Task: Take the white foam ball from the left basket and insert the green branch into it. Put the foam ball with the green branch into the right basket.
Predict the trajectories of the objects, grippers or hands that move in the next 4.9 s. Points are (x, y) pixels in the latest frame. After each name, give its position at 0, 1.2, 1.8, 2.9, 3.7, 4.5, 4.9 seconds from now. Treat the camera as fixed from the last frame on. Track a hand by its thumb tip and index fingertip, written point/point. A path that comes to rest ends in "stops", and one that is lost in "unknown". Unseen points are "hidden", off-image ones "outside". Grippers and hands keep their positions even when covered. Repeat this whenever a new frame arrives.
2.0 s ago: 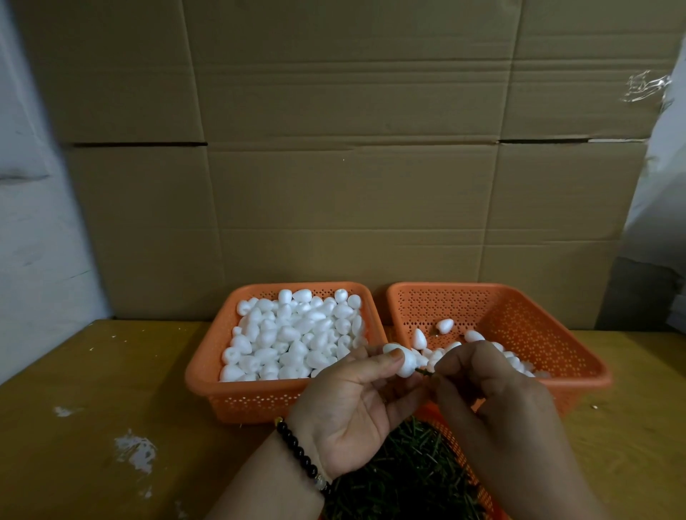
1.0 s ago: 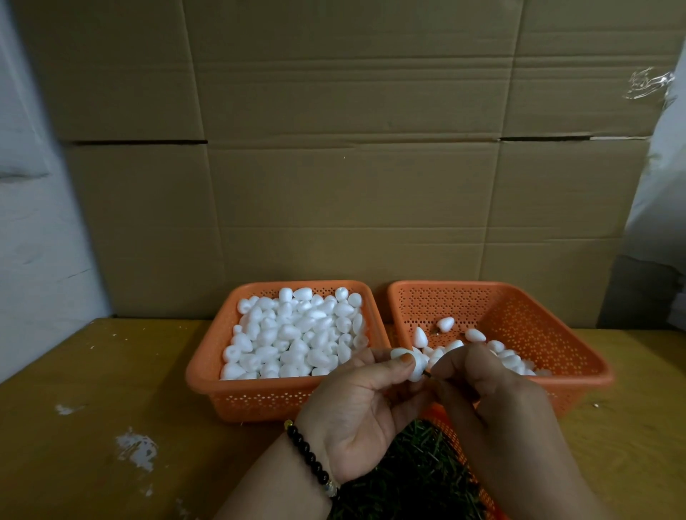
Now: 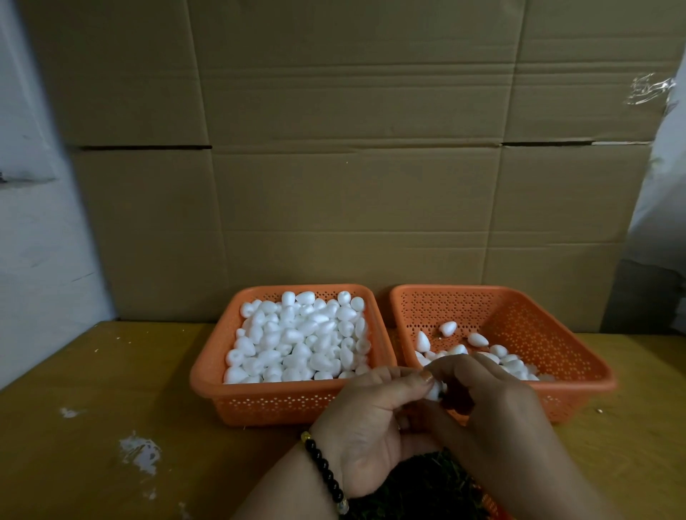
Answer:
white foam ball: hidden hidden hidden (362, 335) (360, 325) (357, 335) (377, 349)
left hand: (440, 387)/(440, 384) (303, 355)/(300, 349) (302, 367)/(304, 359) (355, 341)/(381, 313) (358, 322)/(382, 321) (351, 323)/(373, 332) (381, 349)/(388, 335)
right hand: (420, 411)/(418, 383) (387, 491)/(370, 437) (377, 489)/(371, 454) (380, 469)/(369, 447) (382, 468)/(377, 441) (390, 455)/(379, 442) (398, 446)/(391, 431)

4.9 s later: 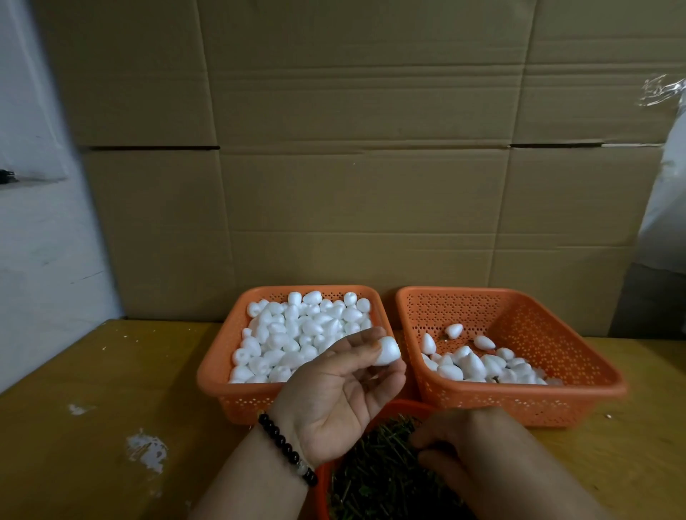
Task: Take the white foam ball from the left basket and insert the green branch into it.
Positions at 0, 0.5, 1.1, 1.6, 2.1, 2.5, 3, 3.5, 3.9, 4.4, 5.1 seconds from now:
white foam ball: (385, 351) (397, 359) (400, 356) (399, 351) (400, 351) (402, 353) (405, 362) (415, 373) (418, 374) (419, 363) (421, 369)
short green stem: hidden (430, 368) (435, 358) (452, 368) (450, 354) (438, 365) (433, 372) (437, 379) (437, 374) stops
left hand: (388, 351)/(396, 337) (404, 376)/(418, 349) (408, 366)/(416, 350) (408, 359)/(414, 344) (406, 358)/(416, 343) (411, 361)/(419, 346) (413, 370)/(415, 353) (426, 386)/(430, 367) (430, 384)/(430, 367) (421, 361)/(433, 350) (418, 363)/(438, 367)
right hand: (405, 449)/(397, 434) (442, 388)/(436, 377) (457, 376)/(451, 371) (472, 365)/(466, 369) (456, 384)/(441, 354) (446, 386)/(443, 360) (438, 390)/(446, 376) (432, 396)/(442, 383) (432, 396)/(438, 383) (429, 401)/(435, 361) (437, 392)/(433, 366)

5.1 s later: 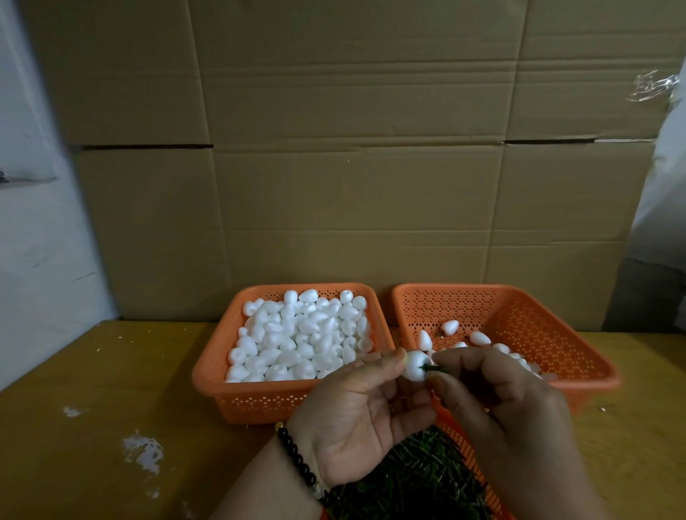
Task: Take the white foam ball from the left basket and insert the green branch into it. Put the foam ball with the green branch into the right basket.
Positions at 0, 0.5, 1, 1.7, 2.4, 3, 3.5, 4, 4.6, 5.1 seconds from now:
white foam ball: (416, 366) (386, 341) (394, 344) (410, 364) (510, 372) hidden hidden hidden hidden hidden
short green stem: (432, 368) (389, 318) (387, 318) (439, 365) (489, 359) hidden hidden hidden hidden hidden
white foam ball: hidden hidden hidden hidden hidden hidden hidden hidden (360, 337) (372, 346)
left hand: (414, 360)/(433, 363) (389, 328)/(409, 346) (404, 355)/(416, 336) (435, 394)/(420, 348) (347, 348)/(348, 325) (319, 345)/(322, 331) (323, 368)/(329, 344) (328, 359)/(332, 352) (355, 338)/(370, 327) (377, 361)/(384, 332)
right hand: (432, 387)/(428, 362) (424, 398)/(425, 351) (420, 400)/(420, 362) (422, 403)/(424, 341) (480, 370)/(475, 345) (379, 478)/(369, 409) (368, 478)/(353, 447) (366, 473)/(353, 456) (377, 472)/(360, 450) (380, 464)/(365, 444)

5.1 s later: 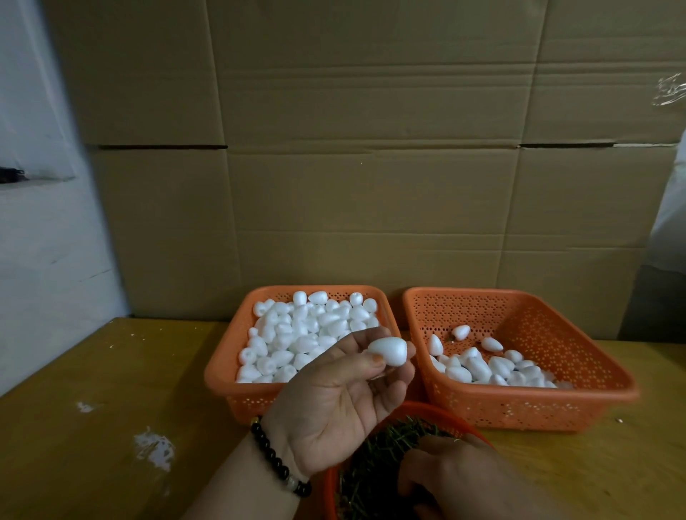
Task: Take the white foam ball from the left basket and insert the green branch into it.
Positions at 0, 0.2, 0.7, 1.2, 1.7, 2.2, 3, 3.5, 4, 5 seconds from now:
white foam ball: (388, 351) (388, 358) (399, 359) (394, 349) (393, 345) (402, 358) (412, 372) (419, 378) (420, 380) (425, 382)
left hand: (393, 366)/(400, 336) (401, 379)/(400, 343) (405, 383)/(419, 343) (393, 361)/(413, 337) (391, 359)/(412, 344) (402, 363)/(413, 347) (418, 393)/(429, 361) (426, 397)/(437, 368) (428, 401)/(437, 370) (433, 400)/(445, 373)
right hand: (393, 470)/(377, 449) (397, 475)/(376, 449) (407, 457)/(381, 440) (417, 465)/(402, 453) (428, 439)/(417, 430) (436, 388)/(434, 357) (450, 389)/(445, 373) (447, 396)/(441, 378) (443, 398)/(443, 385) (445, 397)/(444, 386)

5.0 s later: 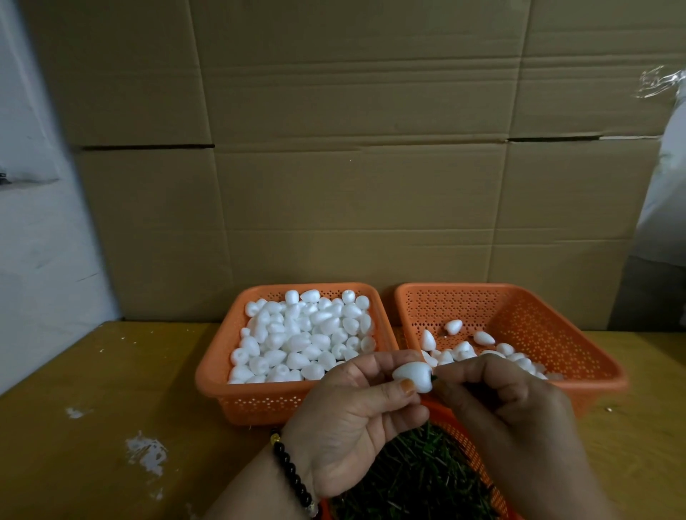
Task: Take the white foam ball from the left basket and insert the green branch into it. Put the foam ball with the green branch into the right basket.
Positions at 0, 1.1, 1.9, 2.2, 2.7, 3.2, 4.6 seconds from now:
white foam ball: (414, 377) (412, 377) (411, 375) (410, 374) (399, 356) (389, 349) (504, 366)
short green stem: (434, 376) (436, 374) (434, 373) (437, 371) (414, 337) (386, 321) hidden
left hand: (422, 395)/(434, 368) (419, 395)/(430, 366) (421, 394)/(430, 367) (420, 395)/(426, 363) (396, 354)/(419, 358) (389, 353)/(414, 350) (424, 398)/(419, 381)
right hand: (435, 391)/(432, 381) (442, 389)/(430, 377) (433, 389)/(430, 380) (431, 401)/(429, 361) (431, 402)/(433, 355) (426, 402)/(429, 363) (496, 377)/(503, 365)

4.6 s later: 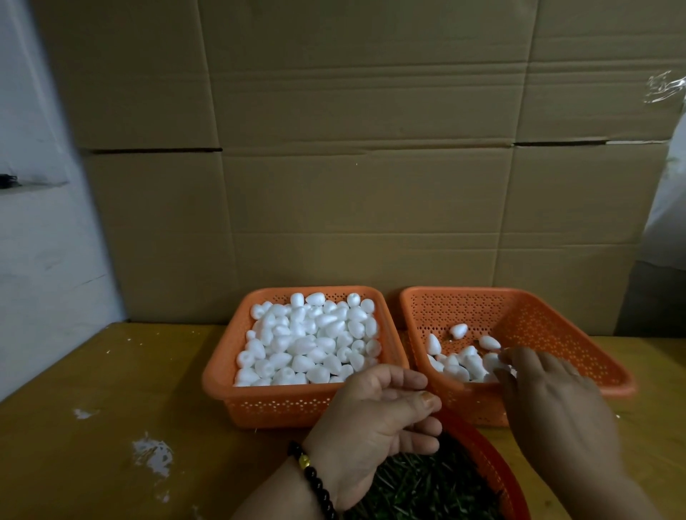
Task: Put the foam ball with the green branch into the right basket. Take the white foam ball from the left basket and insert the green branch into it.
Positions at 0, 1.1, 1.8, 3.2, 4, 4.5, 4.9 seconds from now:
white foam ball: hidden hidden (339, 325) hidden (381, 347) (390, 333) (412, 349)
short green stem: hidden hidden hidden hidden hidden (425, 394) (434, 367)
left hand: (431, 403)/(427, 386) (304, 357)/(313, 344) (343, 330)/(348, 315) unknown
right hand: (503, 382)/(510, 371) (376, 493)/(368, 467) (386, 491)/(373, 468) unknown

